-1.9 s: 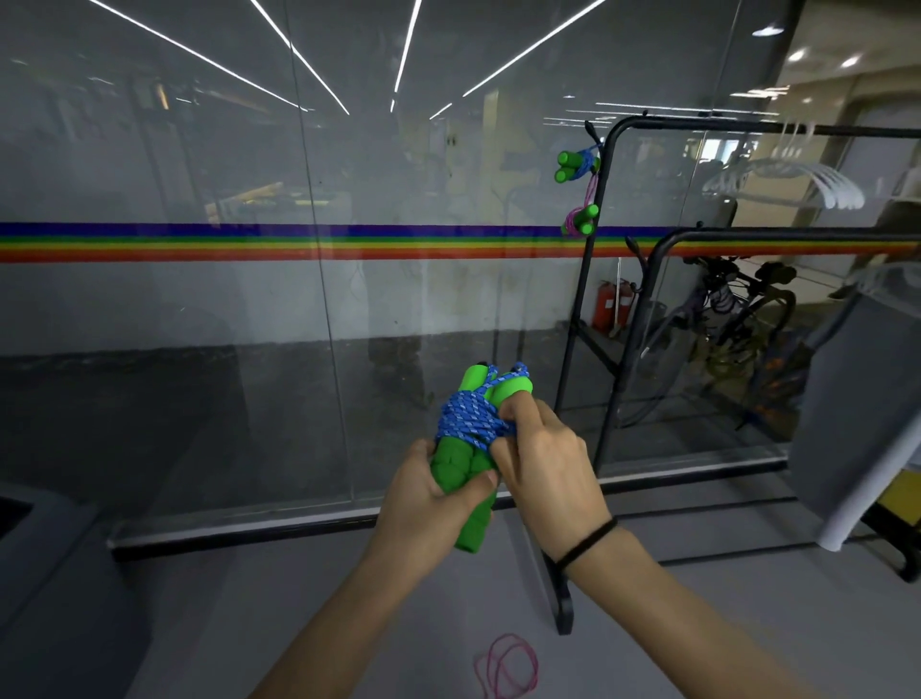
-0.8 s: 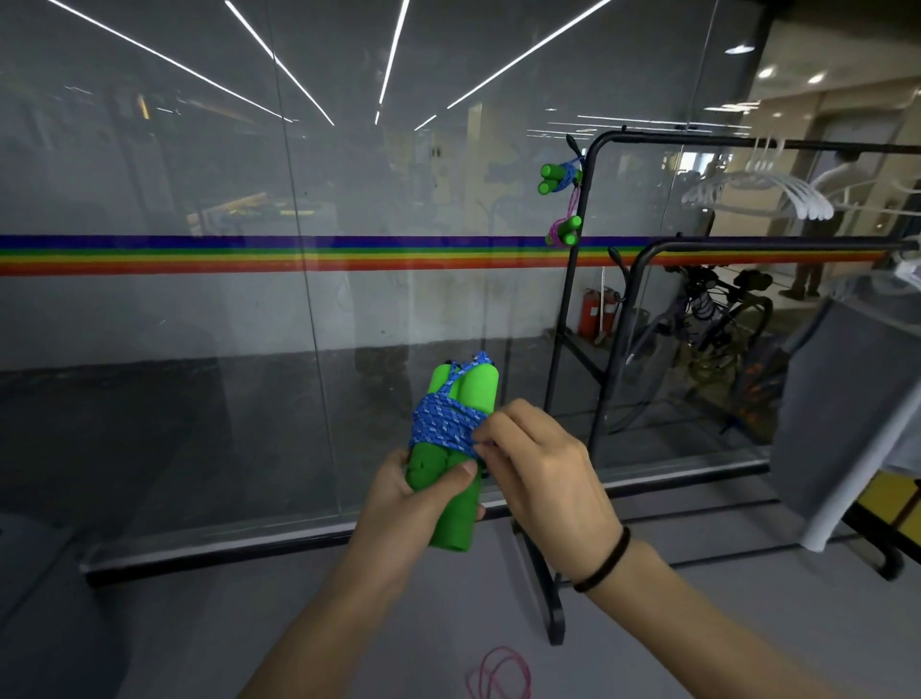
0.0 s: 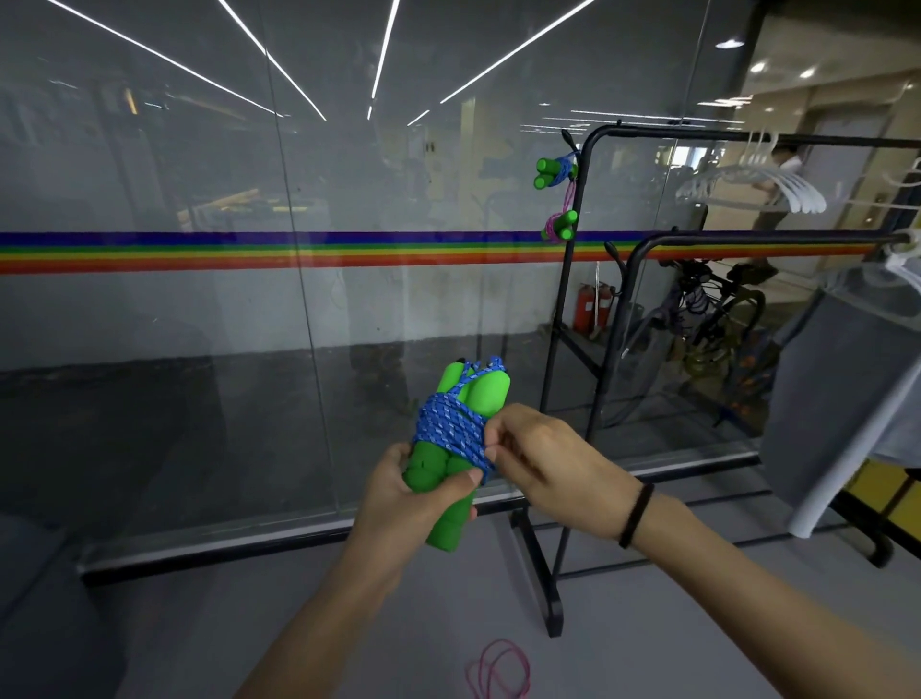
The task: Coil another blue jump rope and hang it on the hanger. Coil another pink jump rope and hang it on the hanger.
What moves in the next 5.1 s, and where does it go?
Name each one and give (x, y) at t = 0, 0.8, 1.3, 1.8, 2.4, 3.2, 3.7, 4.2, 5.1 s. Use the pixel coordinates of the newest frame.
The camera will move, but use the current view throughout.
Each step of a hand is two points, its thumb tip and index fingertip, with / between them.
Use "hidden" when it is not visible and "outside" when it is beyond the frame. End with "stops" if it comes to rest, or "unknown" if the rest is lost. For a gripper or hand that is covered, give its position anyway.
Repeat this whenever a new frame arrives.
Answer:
blue jump rope with green handles: (455, 437) (431, 467) (396, 475) (422, 515) (472, 490) (562, 368) (594, 328) (594, 342) (590, 346)
left hand: (482, 476)/(448, 453) (473, 532)/(445, 478) (412, 538)/(399, 521) (425, 549)/(445, 526) (481, 472)/(478, 477) (577, 312)/(576, 305) (616, 284)/(613, 279) (611, 302)/(612, 298) (494, 439)/(499, 442)
right hand: (489, 446)/(484, 450) (455, 460)/(462, 465) (463, 451)/(464, 462) (413, 415)/(421, 425) (469, 388)/(477, 395) (585, 313)/(588, 307) (632, 286)/(629, 283) (625, 295)/(622, 302) (518, 453)/(513, 452)

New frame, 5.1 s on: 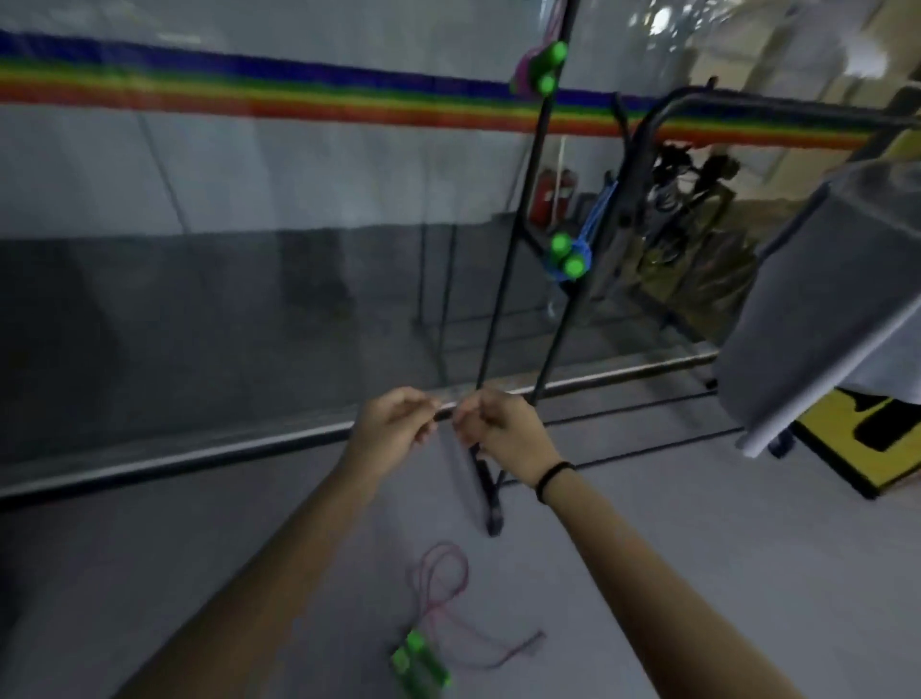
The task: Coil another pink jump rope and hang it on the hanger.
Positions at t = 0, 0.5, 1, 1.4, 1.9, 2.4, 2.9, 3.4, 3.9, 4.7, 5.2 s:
pink jump rope with green handles: (429, 649) (429, 649) (408, 680) (408, 671) (377, 655) (373, 544) (179, 408) hidden outside (181, 471) hidden
left hand: (433, 403)/(439, 410) (363, 607)/(366, 616) (356, 656)/(359, 662) (358, 658)/(363, 665) (387, 645)/(382, 640) (405, 543)/(404, 513) (321, 396)/(348, 344) (83, 412)/(160, 322) (193, 560)/(220, 515) (221, 461)/(248, 359) outside/(292, 598)
right hand: (466, 422)/(459, 426) (397, 616)/(387, 623) outside/(408, 662) (406, 694)/(420, 662) (366, 673)/(384, 634) (346, 582)/(376, 513) (429, 215)/(418, 213) (275, 334)/(213, 450) (195, 587)/(275, 550) (260, 496)/(283, 457) unknown

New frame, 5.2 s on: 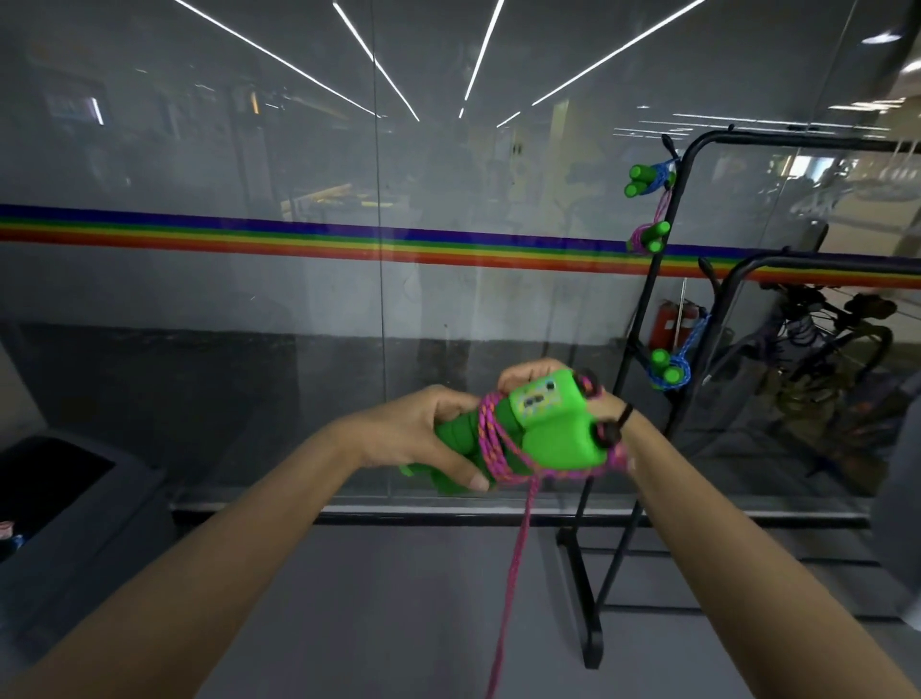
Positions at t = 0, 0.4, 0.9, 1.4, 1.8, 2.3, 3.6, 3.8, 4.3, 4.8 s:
pink jump rope with green handles: (507, 435) (441, 394) (493, 488) (461, 370) (480, 446) (515, 465) (512, 383) (463, 360) (474, 492) (517, 436)
left hand: (481, 493)/(509, 454) (453, 418)/(456, 422) (462, 514)/(471, 481) (469, 401)/(449, 372) (464, 477)/(485, 424) (489, 508)/(520, 463) (507, 433)/(511, 405) (480, 382)/(466, 393) (453, 513)/(449, 474) (520, 508)/(527, 469)

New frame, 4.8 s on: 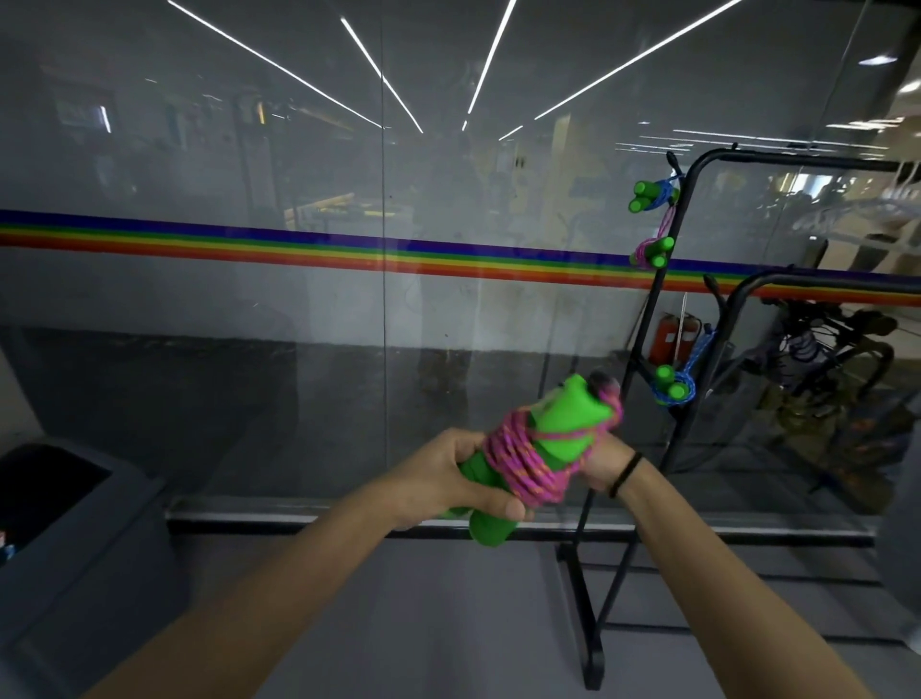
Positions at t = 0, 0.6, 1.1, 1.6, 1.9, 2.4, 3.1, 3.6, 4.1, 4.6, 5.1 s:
pink jump rope with green handles: (527, 457) (479, 411) (476, 404) (478, 400) (486, 402) (489, 396) (496, 370) (484, 376) (473, 376) (463, 377) (456, 378)
left hand: (530, 533)/(536, 491) (485, 435)/(483, 442) (504, 425)/(500, 427) (507, 421)/(508, 420) (522, 431)/(514, 429) (506, 422)/(471, 391) (544, 429)/(477, 361) (513, 441)/(457, 356) (503, 441)/(444, 357) (481, 412)/(440, 356) (476, 415)/(436, 359)
right hand: (520, 451)/(519, 480) (511, 423)/(511, 425) (535, 379)/(519, 384) (520, 399)/(519, 373) (513, 402)/(512, 397) (501, 414)/(501, 421) (508, 382)/(509, 377) (500, 396)/(516, 383) (492, 400)/(496, 387) (485, 394)/(483, 378) (475, 402)/(483, 393)

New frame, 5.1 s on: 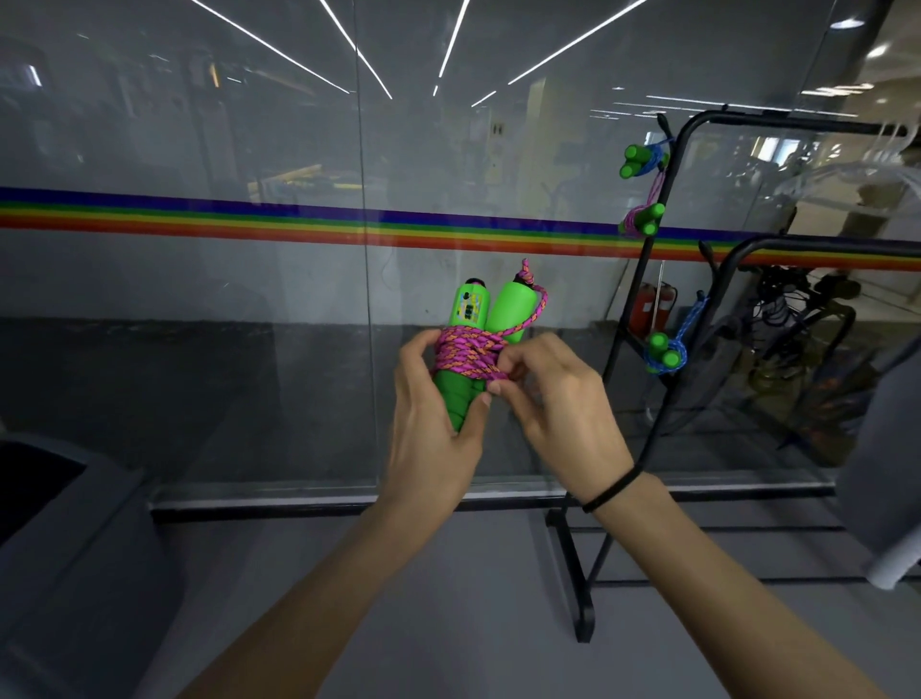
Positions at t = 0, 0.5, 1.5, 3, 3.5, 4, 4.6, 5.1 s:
pink jump rope with green handles: (472, 353) (479, 383) (529, 381) (504, 405) (494, 422) (445, 411) (468, 458) (528, 414)
left hand: (494, 391)/(450, 333) (509, 417)/(463, 360) (537, 422)/(511, 365) (529, 437)/(489, 387) (515, 472)/(485, 402) (429, 449)/(440, 444) (494, 475)/(489, 471) (538, 418)/(537, 438)
right hand: (493, 378)/(501, 368) (503, 394)/(517, 392) (548, 400)/(561, 396) (524, 438)/(515, 423) (533, 429)/(537, 430) (548, 407)/(548, 405) (471, 427)/(478, 415) (532, 369)/(538, 364)

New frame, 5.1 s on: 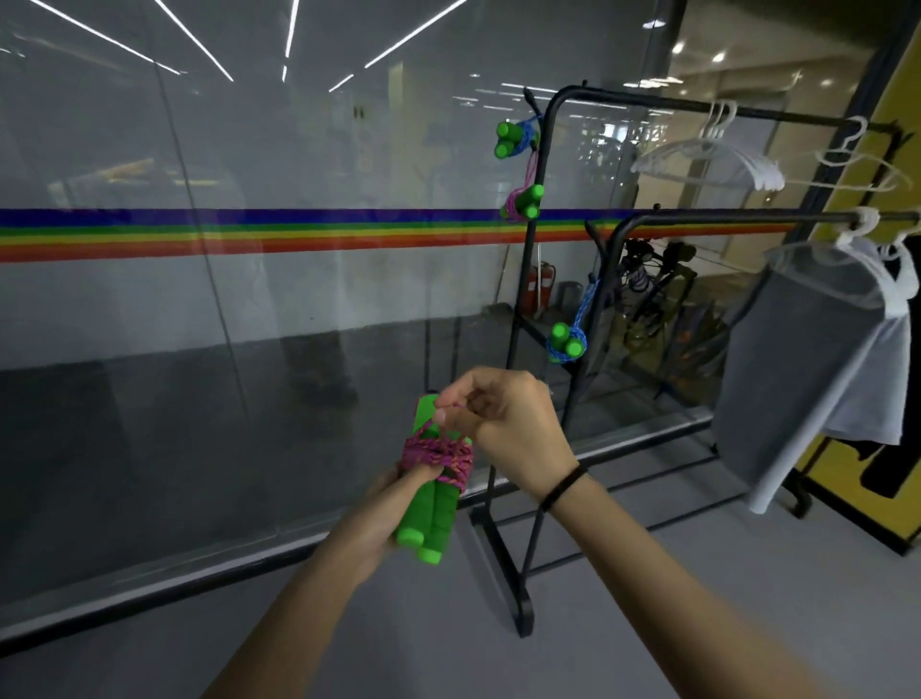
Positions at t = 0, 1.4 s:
pink jump rope with green handles: (436, 468) (569, 276)
left hand: (448, 465)/(451, 492) (594, 266)/(595, 255)
right hand: (432, 412)/(439, 407) (610, 249)/(605, 245)

